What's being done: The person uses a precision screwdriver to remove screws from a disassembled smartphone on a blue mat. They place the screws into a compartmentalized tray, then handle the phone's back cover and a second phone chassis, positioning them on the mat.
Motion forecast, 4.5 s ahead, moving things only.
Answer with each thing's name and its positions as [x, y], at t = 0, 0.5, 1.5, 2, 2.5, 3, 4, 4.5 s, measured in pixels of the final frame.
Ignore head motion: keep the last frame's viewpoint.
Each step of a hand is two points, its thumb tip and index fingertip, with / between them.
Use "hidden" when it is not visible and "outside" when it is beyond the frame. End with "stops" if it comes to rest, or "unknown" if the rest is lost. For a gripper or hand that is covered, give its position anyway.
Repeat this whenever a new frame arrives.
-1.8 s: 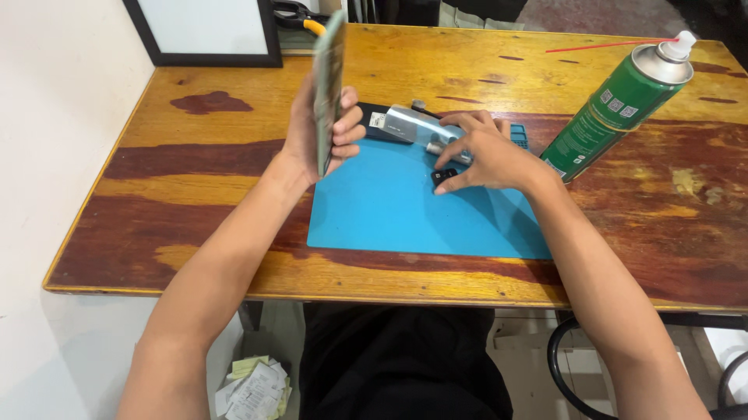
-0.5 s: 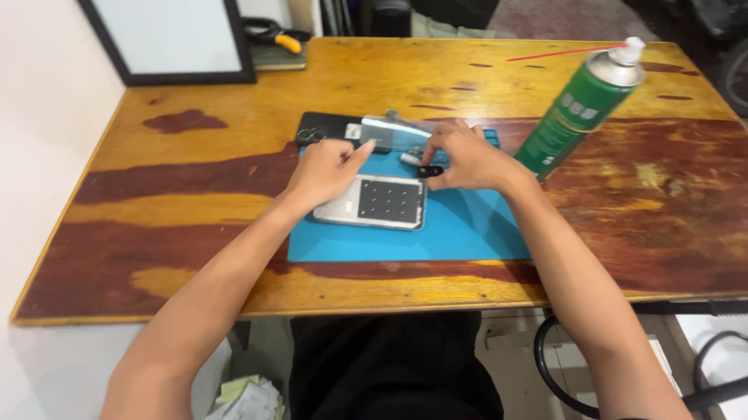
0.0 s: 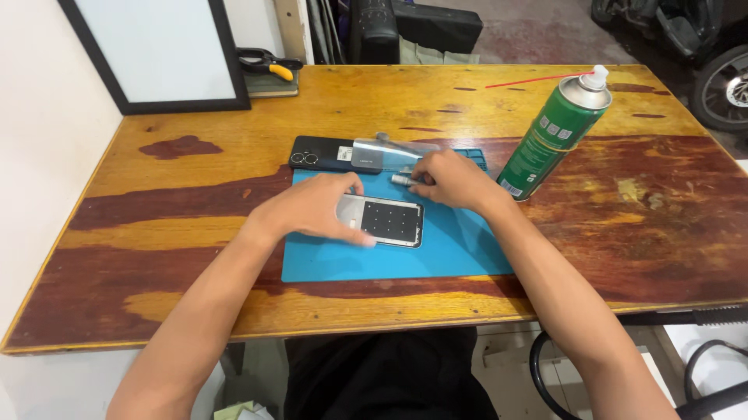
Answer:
disassembled smartphone chassis: [372, 219] [369, 225] [369, 221] [370, 221] [369, 222] [368, 223] [370, 221] [358, 173]
silver precision screwdriver: [409, 182] [409, 167] [397, 188] [396, 190] [394, 193] [391, 195] [383, 197] [407, 153]
left hand: [363, 245]/[353, 199] [353, 254]/[346, 202] [348, 252]/[349, 200] [348, 252]/[350, 202] [348, 253]/[350, 200] [348, 252]/[350, 201] [343, 254]/[334, 198] [346, 186]/[337, 125]
right hand: [415, 192]/[417, 181] [409, 168]/[410, 161] [405, 189]/[388, 188] [403, 190]/[387, 190] [399, 192]/[386, 190] [395, 195]/[383, 192] [394, 206]/[371, 190] [402, 161]/[390, 135]

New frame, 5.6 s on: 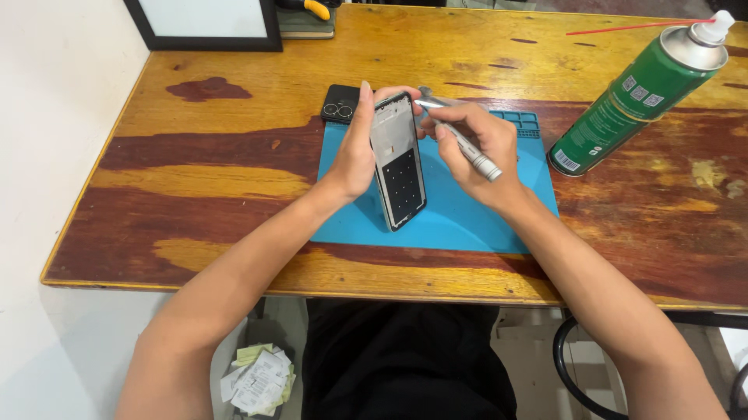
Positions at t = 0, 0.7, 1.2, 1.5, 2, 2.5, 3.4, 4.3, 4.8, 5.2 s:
silver precision screwdriver: [465, 147] [459, 153] [464, 159] [460, 158] [461, 157] [457, 162] [452, 171] stops
left hand: [359, 89]/[417, 96] [366, 93]/[419, 99] [361, 91]/[413, 100] [355, 88]/[408, 99] [350, 84]/[401, 99] [347, 83]/[398, 98] [351, 84]/[403, 96] stops
right hand: [438, 128]/[433, 113] [428, 133]/[424, 120] [435, 144]/[434, 146] [433, 144]/[429, 145] [430, 153]/[431, 159] [433, 161]/[431, 166] [430, 182]/[436, 199] [436, 183]/[438, 200] [431, 187]/[436, 205] [425, 192]/[430, 210]

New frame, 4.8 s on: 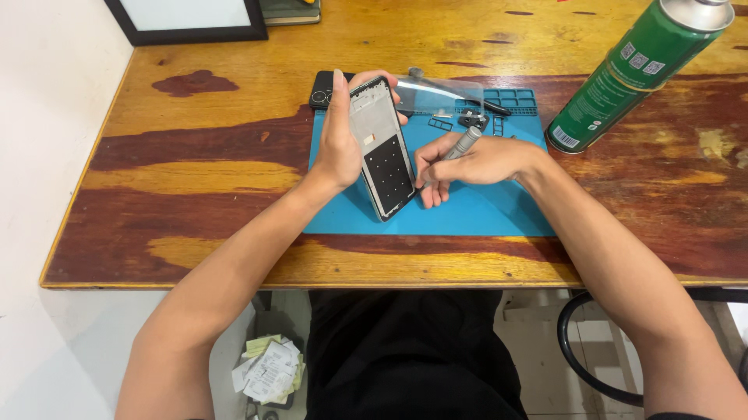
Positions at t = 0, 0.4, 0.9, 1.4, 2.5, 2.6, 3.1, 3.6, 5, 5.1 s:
disassembled smartphone chassis: [382, 147] [380, 146] [381, 148] [378, 146] [370, 144] [365, 135] [360, 129] stops
silver precision screwdriver: [453, 153] [449, 156] [453, 153] [448, 162] [444, 169] [443, 171] [427, 177] [426, 176] [419, 179] [419, 178]
left hand: [331, 76]/[393, 84] [332, 76]/[393, 83] [335, 75]/[394, 86] [327, 79]/[392, 84] [319, 70]/[392, 80] [313, 72]/[389, 72] [305, 64]/[380, 60] [303, 65]/[380, 61] [304, 66]/[372, 59] [303, 67]/[372, 61]
right hand: [425, 174]/[431, 193] [419, 180]/[426, 198] [424, 176]/[431, 192] [418, 185]/[423, 200] [413, 192]/[412, 204] [414, 192]/[406, 193] [403, 194]/[397, 194] [404, 192]/[398, 194] [394, 194]/[389, 196] [393, 193]/[387, 195]

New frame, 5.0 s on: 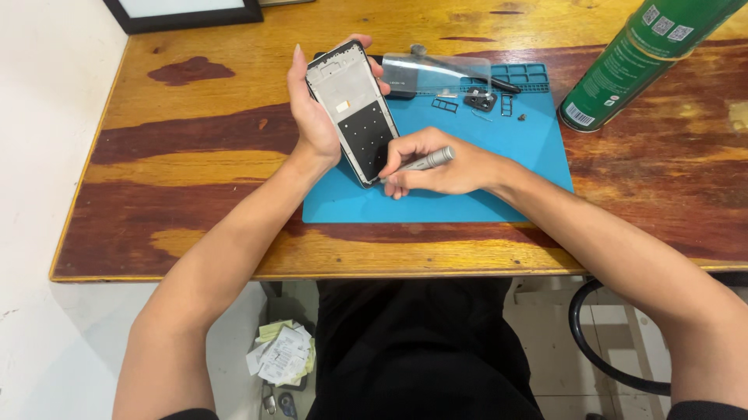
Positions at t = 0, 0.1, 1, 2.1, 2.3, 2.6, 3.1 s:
disassembled smartphone chassis: [354, 112] [354, 112] [359, 115] [379, 124] [374, 120] [361, 120] [361, 119]
silver precision screwdriver: [418, 165] [418, 163] [407, 144] [421, 131] [417, 137] [414, 155] [419, 167]
left hand: [295, 49]/[367, 39] [293, 50]/[367, 41] [301, 54]/[379, 42] [328, 68]/[408, 65] [317, 67]/[397, 57] [307, 67]/[380, 52] [305, 65]/[377, 52]
right hand: [393, 182]/[388, 183] [391, 180]/[386, 182] [378, 148]/[374, 149] [386, 126]/[382, 119] [384, 137]/[381, 137] [384, 160]/[382, 162] [391, 182]/[389, 181]

